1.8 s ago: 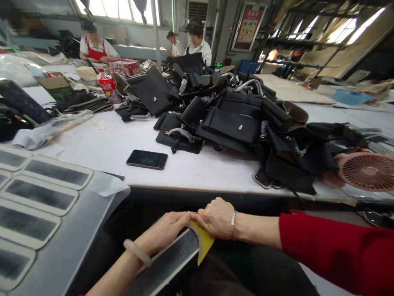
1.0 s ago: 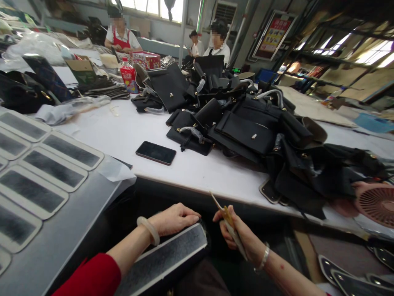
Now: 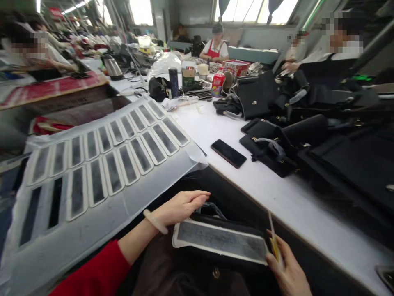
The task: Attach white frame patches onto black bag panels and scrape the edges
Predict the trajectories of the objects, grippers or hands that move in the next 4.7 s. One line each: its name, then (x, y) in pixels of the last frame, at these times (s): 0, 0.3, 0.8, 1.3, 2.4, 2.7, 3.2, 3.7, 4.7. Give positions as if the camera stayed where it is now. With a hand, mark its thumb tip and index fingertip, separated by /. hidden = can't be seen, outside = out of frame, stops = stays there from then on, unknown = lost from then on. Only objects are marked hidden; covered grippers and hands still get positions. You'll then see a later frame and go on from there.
yellow forked scraper: (276, 249) (268, 233) hidden hidden (194, 224) (231, 233) (233, 219) (196, 209) (182, 205)
black handbag with white frame patch: (222, 244) (223, 244) (221, 242) (219, 241) (217, 241) (212, 242) (215, 243) (205, 237) (198, 232)
left hand: (206, 200)/(212, 198) (172, 219)/(184, 213) (171, 222)/(183, 213) (172, 222)/(183, 214) (176, 222)/(185, 212) (178, 223)/(185, 213) (177, 223)/(183, 227) (177, 223)/(182, 220) (176, 221)/(177, 213)
right hand: (266, 246)/(267, 235) (268, 237)/(263, 231) unknown

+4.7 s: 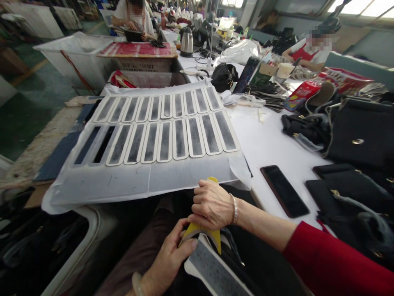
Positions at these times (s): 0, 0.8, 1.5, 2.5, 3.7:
yellow forked scraper: (209, 224) (209, 226) (209, 232) (225, 268) (207, 230)
black handbag with white frame patch: (219, 275) (220, 279) (227, 290) outside outside
left hand: (197, 239)/(197, 226) (197, 240)/(203, 231) (196, 240)/(203, 221) (195, 237)/(204, 229) (201, 235)/(208, 234)
right hand: (188, 220)/(203, 214) (188, 218)/(203, 217) (191, 216)/(205, 221) (214, 231)/(227, 252) (199, 236)/(197, 230)

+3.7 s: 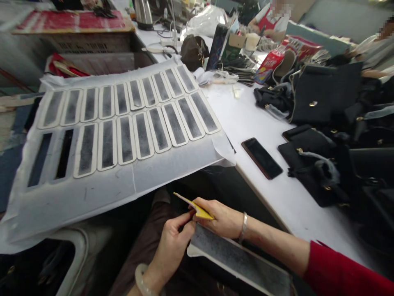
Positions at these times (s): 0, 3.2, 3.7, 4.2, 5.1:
yellow forked scraper: (202, 213) hidden (196, 269) (202, 268) outside
black handbag with white frame patch: (239, 263) (251, 265) (254, 261) (257, 262) (247, 266)
left hand: (197, 220)/(204, 216) (210, 207)/(223, 218) (212, 206)/(224, 222) (216, 207)/(224, 220) (207, 260)/(201, 213)

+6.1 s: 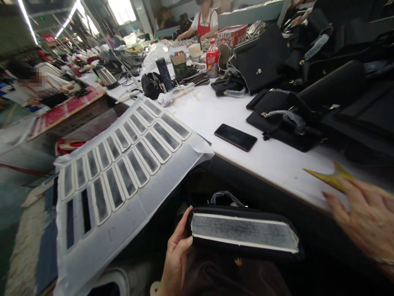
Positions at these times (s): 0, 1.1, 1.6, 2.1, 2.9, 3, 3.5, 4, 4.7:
yellow forked scraper: (348, 186) (358, 193) stops
black handbag with white frame patch: (244, 234) (239, 232) (233, 233) (231, 232) (234, 229) (233, 231) (238, 236) (235, 234) (236, 227)
left hand: (191, 236)/(190, 210) (192, 224)/(192, 206) (193, 216)/(194, 205) unknown
right hand: (330, 195)/(336, 176) (281, 215)/(272, 209) (288, 213)/(271, 208) (287, 211)/(270, 204) (301, 232)/(285, 211) (301, 233)/(285, 211) (283, 217)/(271, 201) (258, 221)/(260, 194) (205, 163)/(200, 152)

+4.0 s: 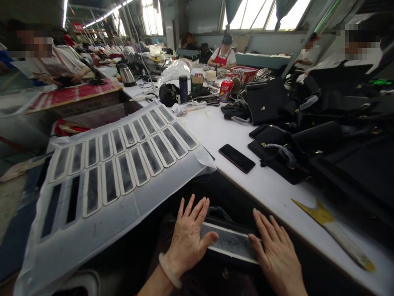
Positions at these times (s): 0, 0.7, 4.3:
left hand: (217, 233)/(210, 200) (182, 205)/(179, 188) (196, 245)/(191, 246)
right hand: (250, 236)/(255, 212) (210, 173)/(208, 163) (295, 279)/(285, 277)

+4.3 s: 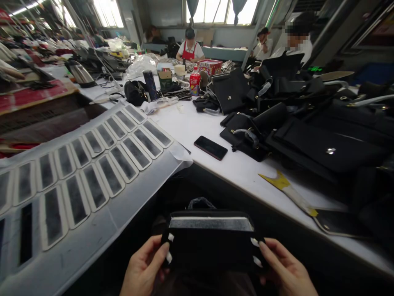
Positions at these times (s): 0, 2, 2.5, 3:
black handbag with white frame patch: (209, 224) (209, 209) (206, 206) (210, 210)
black base panel with four wrapped studs: (212, 249) (213, 227) (210, 221) (211, 227)
left hand: (172, 242)/(170, 245) (172, 216)/(166, 232) unknown
right hand: (261, 243)/(256, 244) (248, 214)/(252, 230) (251, 212)/(256, 229) (249, 214)/(253, 231)

